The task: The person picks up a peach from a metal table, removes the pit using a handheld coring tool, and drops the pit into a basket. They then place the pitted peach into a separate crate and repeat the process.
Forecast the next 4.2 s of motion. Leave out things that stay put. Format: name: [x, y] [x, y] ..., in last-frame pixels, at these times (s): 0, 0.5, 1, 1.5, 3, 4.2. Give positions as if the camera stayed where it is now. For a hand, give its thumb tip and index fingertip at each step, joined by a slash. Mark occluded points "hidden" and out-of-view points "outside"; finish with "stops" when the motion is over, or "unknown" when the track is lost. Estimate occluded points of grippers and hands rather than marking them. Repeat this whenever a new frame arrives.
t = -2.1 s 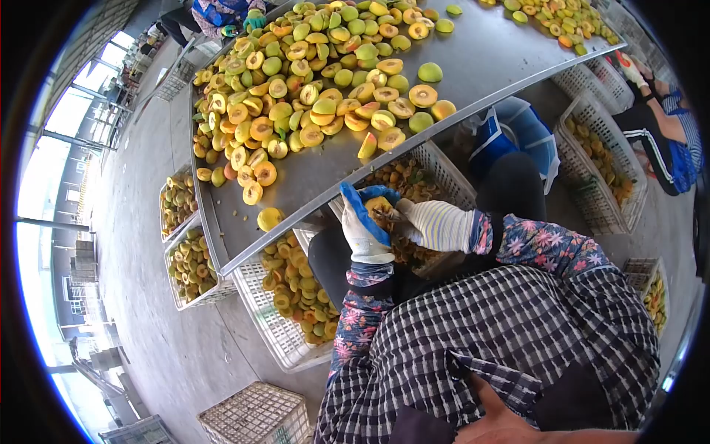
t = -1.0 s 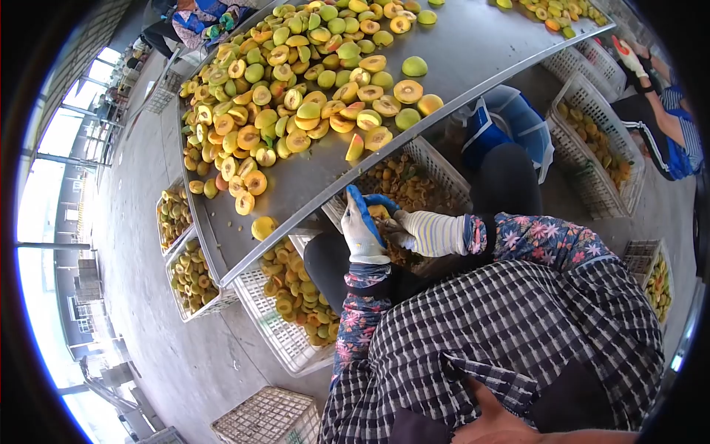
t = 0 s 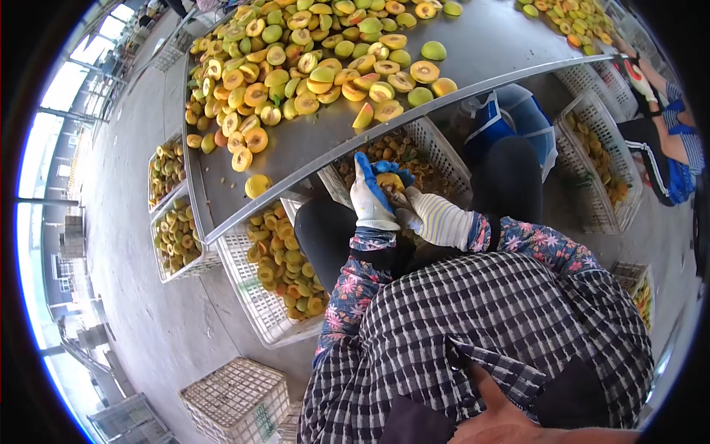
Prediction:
metal coring tool: [401, 201] [397, 202] [390, 201] [414, 155] [526, 180] hidden
yellow peach half: [388, 183] [387, 186] [384, 186] [309, 201] hidden hidden
left hand: [359, 155]/[383, 168] [361, 155]/[391, 169] [349, 158]/[379, 168] [270, 193]/[290, 184] [398, 92]/[382, 97] [405, 90]/[395, 95]
right hand: [399, 213]/[402, 199] [393, 212]/[390, 202] [390, 208]/[391, 214] [419, 166]/[414, 154] [521, 180]/[519, 180] [484, 164]/[485, 158]

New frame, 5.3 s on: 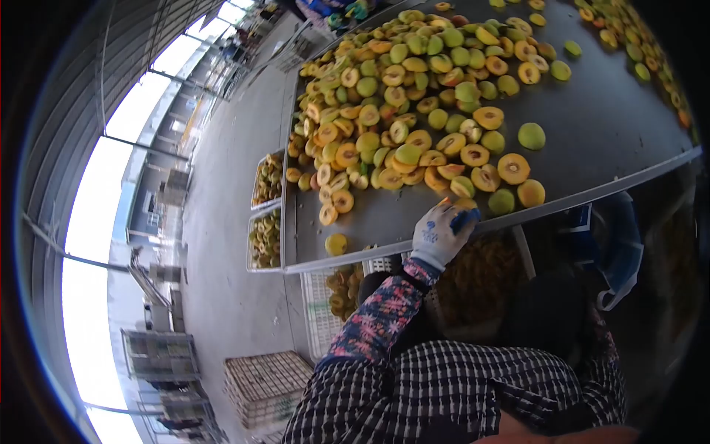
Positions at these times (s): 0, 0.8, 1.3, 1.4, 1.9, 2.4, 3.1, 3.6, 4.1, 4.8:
metal coring tool: hidden hidden [607, 290] [549, 290] [430, 275] [431, 293] [433, 284] [422, 297] [421, 299] [425, 293]
yellow peach half: [336, 244] [322, 230] [349, 247] [373, 256] [406, 284] [402, 283] [404, 284] [403, 288] stops
left hand: [470, 219]/[462, 211] [334, 234]/[315, 224] [319, 236]/[340, 223] [340, 238]/[367, 230] [380, 276]/[403, 247] [375, 261]/[397, 257] [380, 268]/[401, 260] [393, 279]/[408, 270] [411, 281]/[408, 263] [395, 270]/[412, 268]
right hand: [555, 283]/[556, 281] [603, 292]/[603, 288] [609, 322]/[604, 281] [549, 304]/[538, 270] [413, 301]/[421, 273] [433, 313]/[435, 300] [435, 295]/[434, 293] [419, 308]/[424, 308] [417, 312]/[427, 310] [422, 309]/[429, 293]

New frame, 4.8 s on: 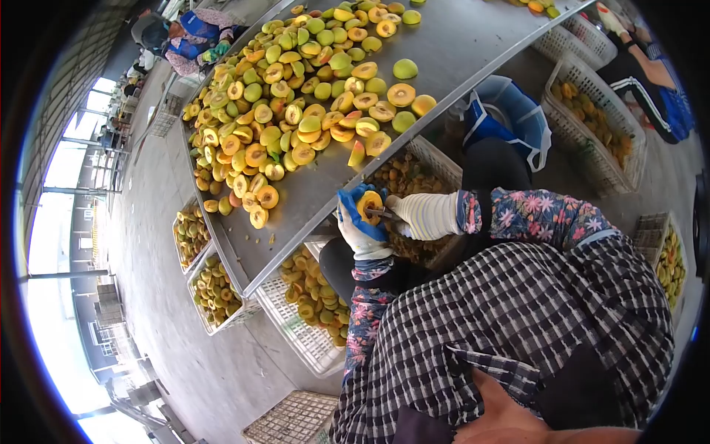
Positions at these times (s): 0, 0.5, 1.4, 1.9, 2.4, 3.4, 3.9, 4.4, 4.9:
metal coring tool: [387, 214] [386, 218] [387, 221] [384, 208] [382, 220] [368, 223] [401, 218] [408, 199] [399, 198]
yellow peach half: [371, 208] [371, 210] [375, 210] [370, 198] [370, 206] [349, 222] [347, 224] [372, 209] [367, 212]
peach pit with yellow flesh: hidden hidden hidden hidden hidden hidden [382, 219] [388, 194] hidden
left hand: [350, 193]/[364, 189] [374, 198]/[365, 191] [350, 195]/[365, 192] [340, 195]/[355, 184] [336, 196]/[360, 190] [312, 223]/[337, 202] [309, 224]/[335, 205] [387, 207]/[365, 187] [336, 200]/[359, 192]
right hand: [393, 228]/[391, 214] [406, 227]/[398, 217] [395, 234]/[389, 228] [386, 224]/[386, 213] [382, 232]/[384, 237] [377, 236]/[375, 221] [407, 230]/[401, 213] [409, 207]/[402, 185] [409, 208]/[405, 191]

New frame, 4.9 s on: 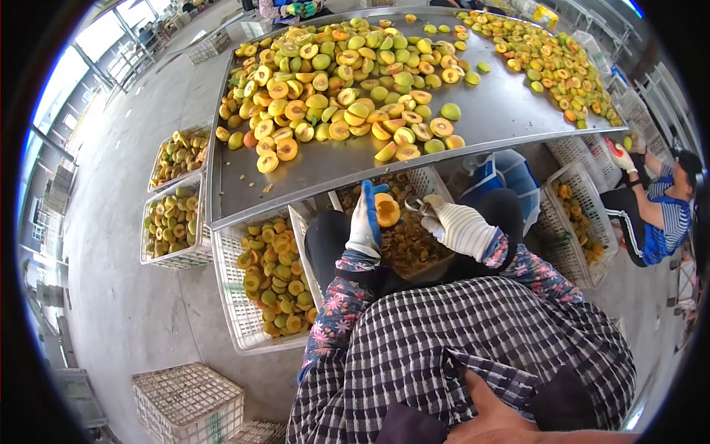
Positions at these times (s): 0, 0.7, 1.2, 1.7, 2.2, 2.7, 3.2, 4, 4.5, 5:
metal coring tool: [424, 209] [400, 232] [430, 221] [418, 187] [599, 184] [623, 235] [416, 196] [405, 209] [417, 193] [426, 187]
yellow peach half: [385, 210] [393, 215] [284, 257] hidden hidden hidden hidden hidden hidden hidden
yellow peach half: [267, 162] [267, 162] [267, 162] [262, 167] [279, 159] [344, 169] [391, 187] [386, 196] [399, 189] [400, 182]
left hand: [365, 184]/[385, 189] [375, 192]/[396, 198] [266, 240]/[275, 236] [258, 167]/[241, 163] [282, 146]/[276, 144] [313, 152]/[343, 140] [411, 189]/[395, 160] [359, 179]/[379, 176] [386, 174]/[395, 154] [381, 174]/[383, 151]
right hand: [429, 221]/[431, 205] [406, 240]/[395, 242] [435, 231]/[438, 223] [426, 204]/[409, 189] [616, 175]/[580, 113] [611, 214]/[597, 195] [418, 208]/[420, 188] [407, 221]/[409, 204] [411, 208]/[416, 192] [418, 188]/[409, 178]

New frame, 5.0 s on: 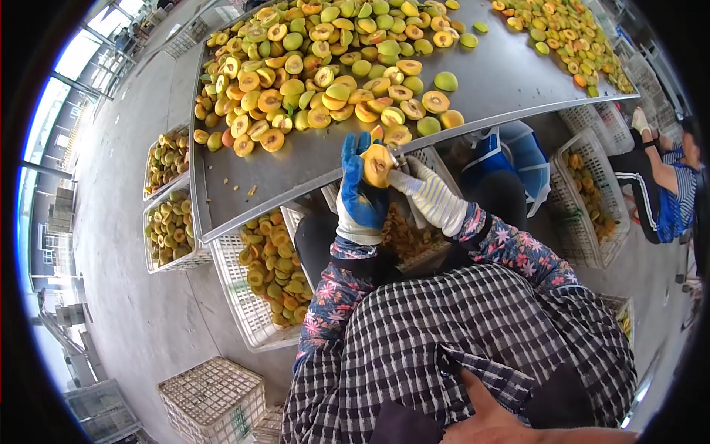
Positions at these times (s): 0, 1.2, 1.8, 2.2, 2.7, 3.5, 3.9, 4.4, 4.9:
metal coring tool: [402, 169] [390, 202] [385, 201] [391, 203] [416, 208] [424, 220] [393, 169] [385, 184] [386, 199]
yellow peach half: [377, 165] [378, 189] [376, 188] [385, 189] [326, 201] hidden hidden hidden hidden
yellow peach half: [272, 140] [272, 140] [272, 140] [272, 140] [272, 140] [284, 139] [331, 152] [367, 169] [371, 190]
left hand: [351, 161]/[355, 136] [350, 168]/[373, 165] [361, 170]/[376, 170] [369, 161]/[387, 170] [313, 183]/[318, 180] [281, 130]/[270, 133] [296, 137]/[325, 124] [351, 153]/[366, 145] [352, 165]/[373, 165]
right hand: [392, 171]/[385, 161] [389, 213]/[397, 204] [384, 208]/[384, 212] [391, 203]/[394, 228] [418, 219]/[419, 214] [430, 232]/[427, 211] [397, 189]/[399, 168] [389, 195]/[395, 177] [391, 203]/[392, 196]

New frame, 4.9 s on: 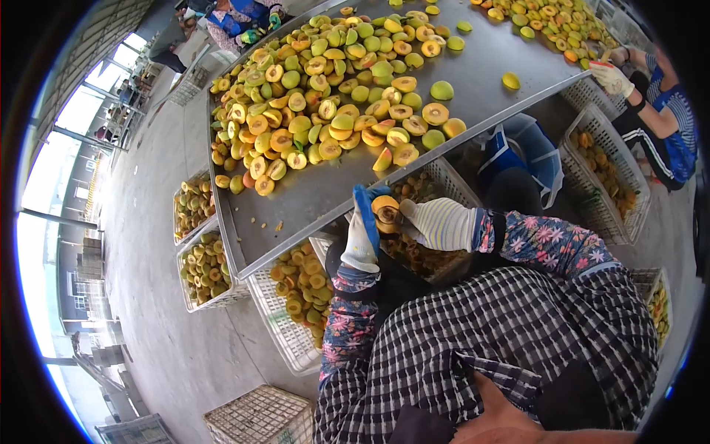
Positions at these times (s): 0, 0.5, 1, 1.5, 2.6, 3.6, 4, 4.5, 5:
metal coring tool: [401, 220] [400, 226] [400, 230] [399, 224] [429, 236] [426, 214] [394, 200] [398, 214] [395, 220]
yellow-green peach half: [330, 150] [330, 150] [330, 150] [330, 150] [330, 150] [328, 159] [377, 196] [379, 205] [378, 208]
left hand: [363, 194]/[383, 189] [349, 195]/[386, 196] [348, 197]/[379, 194] [355, 188]/[384, 190] [292, 242]/[300, 241] [327, 156]/[325, 145] [388, 198]/[370, 175] [357, 196]/[377, 185] [350, 205]/[371, 187]
right hand: [405, 222]/[407, 216] [402, 234]/[406, 224] [397, 237]/[385, 229] [407, 239]/[403, 230] [437, 245]/[432, 234] [433, 230]/[431, 214] [402, 213]/[405, 198] [412, 221]/[409, 205] [403, 226]/[404, 225]

